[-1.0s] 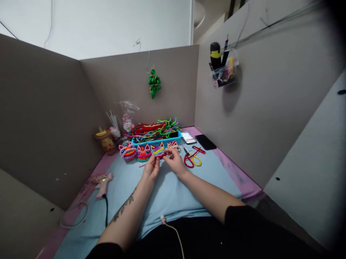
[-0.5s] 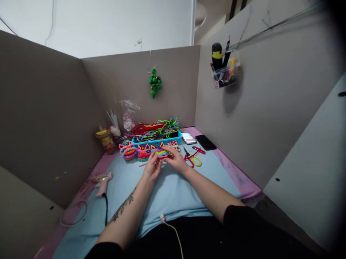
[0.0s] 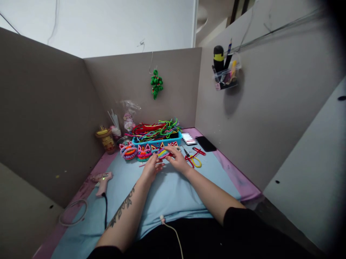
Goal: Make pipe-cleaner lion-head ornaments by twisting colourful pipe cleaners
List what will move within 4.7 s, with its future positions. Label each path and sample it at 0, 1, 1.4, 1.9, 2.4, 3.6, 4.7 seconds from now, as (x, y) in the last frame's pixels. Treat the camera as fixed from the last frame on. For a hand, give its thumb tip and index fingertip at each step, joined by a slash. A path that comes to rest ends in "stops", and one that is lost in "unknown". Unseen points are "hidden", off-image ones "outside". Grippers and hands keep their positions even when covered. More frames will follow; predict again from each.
multicoloured striped pipe-cleaner ornament: (163, 153) (159, 163) (159, 162) (158, 162) (159, 162) stops
right hand: (166, 157)/(164, 148) (160, 165)/(163, 168) (161, 162)/(161, 164) (160, 165)/(160, 165) (162, 164)/(158, 162) (163, 160)/(161, 158) (163, 162)/(159, 159)

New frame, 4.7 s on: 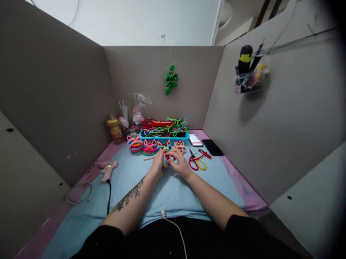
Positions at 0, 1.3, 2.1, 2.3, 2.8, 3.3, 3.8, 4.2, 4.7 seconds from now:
left hand: (163, 148)/(168, 152) (168, 153)/(168, 156) (167, 155)/(167, 156) (166, 155)/(166, 156) (166, 154)/(165, 155) (168, 159)/(167, 154) stops
right hand: (168, 159)/(165, 155) (171, 157)/(171, 154) (170, 159)/(171, 159) (172, 158)/(173, 158) (172, 157)/(172, 154) (171, 158)/(172, 158) (170, 158)/(168, 155) (170, 159)/(167, 158) (172, 157)/(171, 157)

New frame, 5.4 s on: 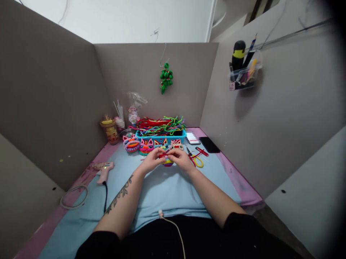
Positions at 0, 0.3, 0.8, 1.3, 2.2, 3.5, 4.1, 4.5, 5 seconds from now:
left hand: (167, 160)/(165, 154) (166, 160)/(164, 153) (165, 155)/(168, 150) (166, 157)/(166, 147) (163, 148)/(164, 148) stops
right hand: (168, 156)/(167, 156) (168, 159)/(166, 158) (173, 151)/(171, 150) (169, 156)/(166, 155) (168, 156)/(165, 155) (162, 160)/(167, 163) (161, 164)/(165, 165) (165, 158)/(167, 160) (163, 158)/(166, 161)

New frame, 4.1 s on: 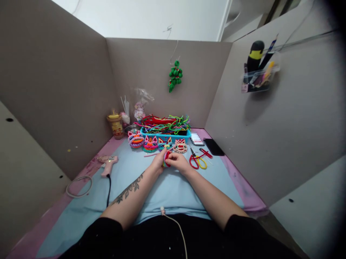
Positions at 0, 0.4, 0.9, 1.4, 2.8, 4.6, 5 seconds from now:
right hand: (165, 161)/(168, 163) (169, 156)/(171, 158) (167, 156)/(169, 159) (168, 154)/(169, 156) (166, 159)/(169, 161) (166, 157)/(168, 160) (170, 153)/(172, 156)

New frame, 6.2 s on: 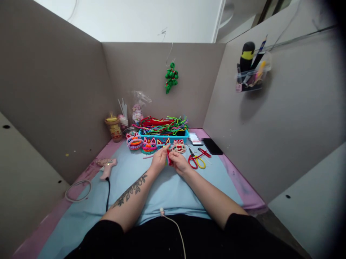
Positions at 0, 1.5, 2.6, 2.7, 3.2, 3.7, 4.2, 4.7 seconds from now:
multicoloured striped pipe-cleaner ornament: (170, 158) (167, 159) (160, 154) (161, 154) stops
left hand: (166, 151)/(170, 145) (164, 149)/(169, 151) (153, 146)/(159, 147) (153, 147)/(159, 147) (156, 147)/(159, 147) (157, 145)/(162, 146) (162, 148)/(163, 146) (156, 147)/(163, 145)

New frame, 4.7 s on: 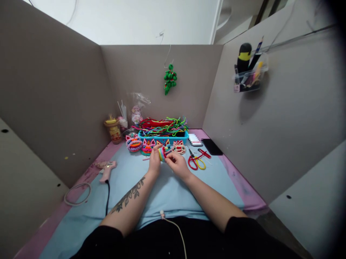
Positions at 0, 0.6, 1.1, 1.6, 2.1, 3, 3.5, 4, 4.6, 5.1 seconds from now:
multicoloured striped pipe-cleaner ornament: (162, 154) (163, 154) (164, 154) (164, 153) (165, 154) (164, 154) (164, 153) (163, 153) (167, 155) (169, 152)
right hand: (167, 159)/(167, 162) (167, 158)/(168, 162) (168, 158)/(167, 161) (167, 157)/(167, 157) (167, 158)/(167, 160) (169, 156)/(168, 155) (169, 155)/(168, 157) (169, 155)/(168, 154) (171, 154)/(170, 157) (175, 148)/(173, 150)

